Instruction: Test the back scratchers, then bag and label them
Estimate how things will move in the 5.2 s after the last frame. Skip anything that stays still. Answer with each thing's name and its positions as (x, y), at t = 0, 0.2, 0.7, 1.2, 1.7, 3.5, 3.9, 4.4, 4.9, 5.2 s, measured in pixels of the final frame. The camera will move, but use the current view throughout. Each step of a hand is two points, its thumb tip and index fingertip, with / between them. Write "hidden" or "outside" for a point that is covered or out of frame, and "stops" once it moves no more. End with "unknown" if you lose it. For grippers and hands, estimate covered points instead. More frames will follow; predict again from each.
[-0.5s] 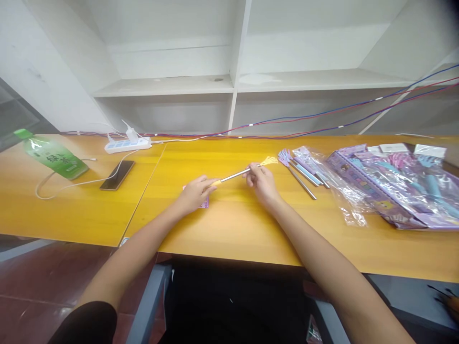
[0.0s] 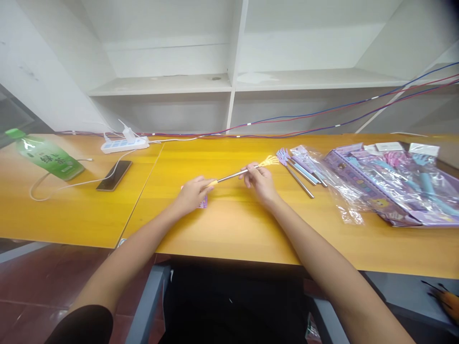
yellow telescopic back scratcher: (239, 173) (238, 173) (238, 172) (236, 182) (234, 184) (245, 200) (256, 213) (262, 188) (229, 193) (227, 195)
left hand: (213, 187)/(217, 182) (214, 186)/(218, 185) (213, 185)/(217, 181) (211, 187)/(213, 185) (212, 190)/(215, 188) (160, 195)/(155, 199) (172, 208)/(168, 209) (167, 187)/(167, 187) (226, 199)/(221, 199) (222, 199)/(217, 200)
right hand: (248, 164)/(241, 172) (248, 166)/(242, 172) (249, 163)/(240, 168) (249, 168)/(253, 180) (245, 172)/(254, 182) (336, 197)/(336, 202) (336, 219)/(338, 220) (355, 188)/(364, 195) (235, 196)/(236, 199) (236, 195)/(235, 197)

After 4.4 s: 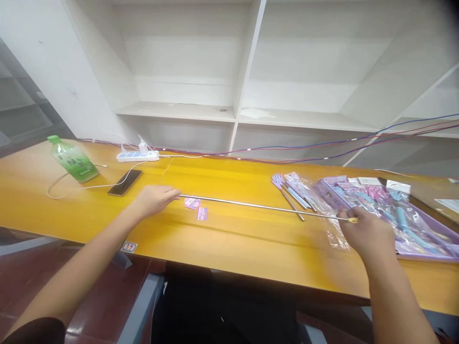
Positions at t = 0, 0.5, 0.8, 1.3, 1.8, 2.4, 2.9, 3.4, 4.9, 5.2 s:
yellow telescopic back scratcher: (260, 206) (229, 208) (227, 210) (221, 214) (245, 204) (254, 223) (253, 218) (245, 191) (235, 192) (248, 199)
left hand: (175, 196)/(175, 196) (226, 213)/(222, 213) (222, 213)/(217, 214) (222, 217)/(219, 217) (171, 185)/(169, 188) (176, 200)/(172, 205) (174, 201)/(165, 205) (202, 190)/(195, 193) (232, 196)/(223, 195) (176, 190)/(170, 191)
right hand: (343, 215)/(350, 221) (235, 211)/(235, 214) (235, 211)/(234, 213) (229, 215)/(230, 218) (324, 215)/(334, 226) (338, 239)/(346, 250) (337, 225)/(350, 242) (287, 192)/(283, 196) (241, 193)/(242, 197) (330, 212)/(325, 214)

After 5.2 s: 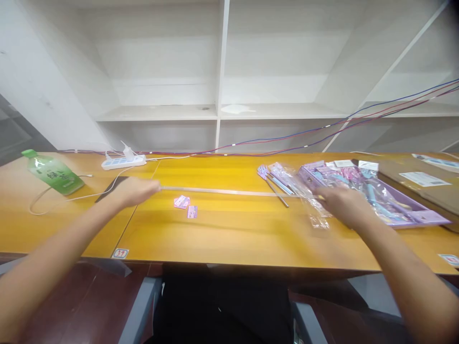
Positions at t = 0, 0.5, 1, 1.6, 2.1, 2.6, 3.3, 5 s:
yellow telescopic back scratcher: (234, 193) (240, 222) (244, 196) (217, 192) (221, 186) (230, 183) (287, 176) hidden
left hand: (164, 192)/(158, 194) (160, 214)/(153, 216) (148, 190)/(143, 191) (212, 194)/(206, 197) (207, 194)/(211, 190) (213, 202)/(217, 199) (211, 208)/(214, 212) (192, 179)/(192, 173)
right hand: (309, 196)/(305, 199) (318, 230)/(325, 234) (329, 197)/(341, 206) (227, 188)/(226, 189) (218, 192)/(218, 192) (222, 182)/(222, 192) (293, 183)/(295, 184) unknown

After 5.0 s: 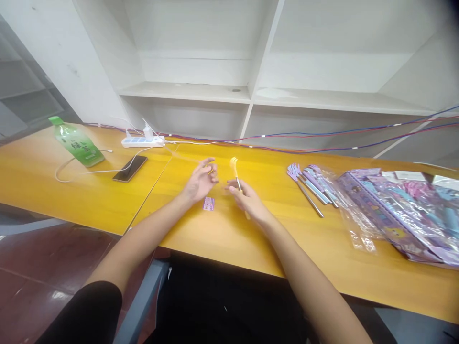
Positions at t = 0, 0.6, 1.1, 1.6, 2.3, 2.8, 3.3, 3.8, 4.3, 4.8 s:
yellow telescopic back scratcher: hidden (243, 186) (244, 185) (244, 185) (243, 176) (240, 180) (239, 184) (238, 184) (233, 186) (225, 178)
clear plastic bag: (204, 172) (197, 173) (213, 181) (215, 185) (203, 175) (202, 176) (207, 175) (212, 177) (214, 176) (201, 169)
left hand: (215, 169)/(214, 162) (224, 181)/(224, 164) (235, 194)/(234, 172) (236, 197)/(236, 177) (217, 169)/(217, 159) (219, 173)/(215, 156) (225, 180)/(224, 161) (230, 182)/(233, 171) (230, 183)/(235, 181) (224, 173)/(220, 167)

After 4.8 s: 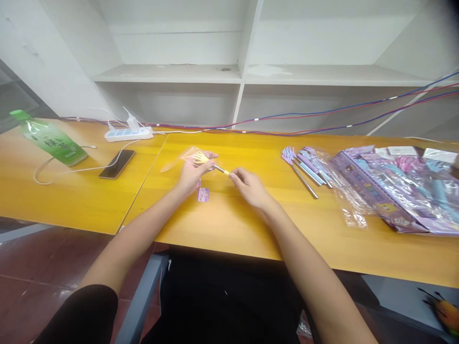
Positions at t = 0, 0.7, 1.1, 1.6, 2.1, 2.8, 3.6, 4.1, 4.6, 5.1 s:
yellow telescopic back scratcher: (217, 167) (210, 166) (201, 162) (201, 162) (198, 152) (203, 151) (213, 151) (220, 153) (225, 148) (231, 145)
clear plastic bag: (191, 160) (195, 156) (182, 152) (195, 158) (191, 145) (198, 145) (210, 143) (219, 147) (223, 139) (231, 133)
left hand: (215, 161)/(211, 156) (227, 183)/(225, 174) (215, 170)/(211, 161) (230, 190)/(227, 188) (225, 173)/(228, 181) (225, 173)/(226, 170) (230, 189)/(229, 187) unknown
right hand: (230, 174)/(232, 180) (225, 179)/(229, 177) (226, 177)/(227, 174) (222, 181)/(228, 180) (223, 183)/(225, 184) (224, 181)/(224, 181) (224, 182)/(227, 182) (222, 181)/(230, 182) (226, 176)/(235, 177) (229, 173)/(234, 176)

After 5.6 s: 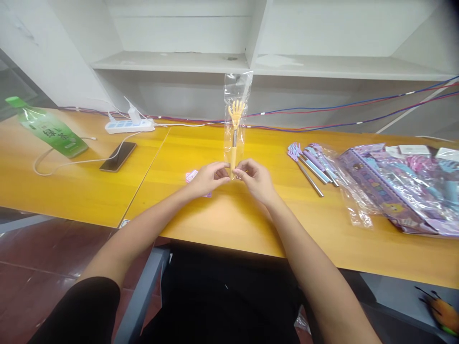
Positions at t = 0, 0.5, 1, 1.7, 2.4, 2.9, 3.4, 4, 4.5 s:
yellow telescopic back scratcher: (235, 140) (237, 139) (229, 145) (238, 163) (224, 188) (223, 196) (209, 197) stops
clear plastic bag: (235, 127) (239, 126) (228, 134) (238, 153) (224, 182) (221, 190) (209, 187) stops
left hand: (229, 180)/(232, 172) (230, 176)/(231, 172) (230, 173)/(222, 179) (236, 184)/(227, 190) (219, 158)/(216, 148) (217, 158)/(220, 144) (209, 158)/(214, 141) stops
right hand: (232, 169)/(237, 171) (231, 169)/(237, 172) (230, 173)/(234, 176) (239, 164)/(238, 166) (220, 190)/(220, 186) (219, 204)/(215, 198) (217, 189)/(213, 182) (213, 198)/(212, 190) (218, 204)/(219, 190)

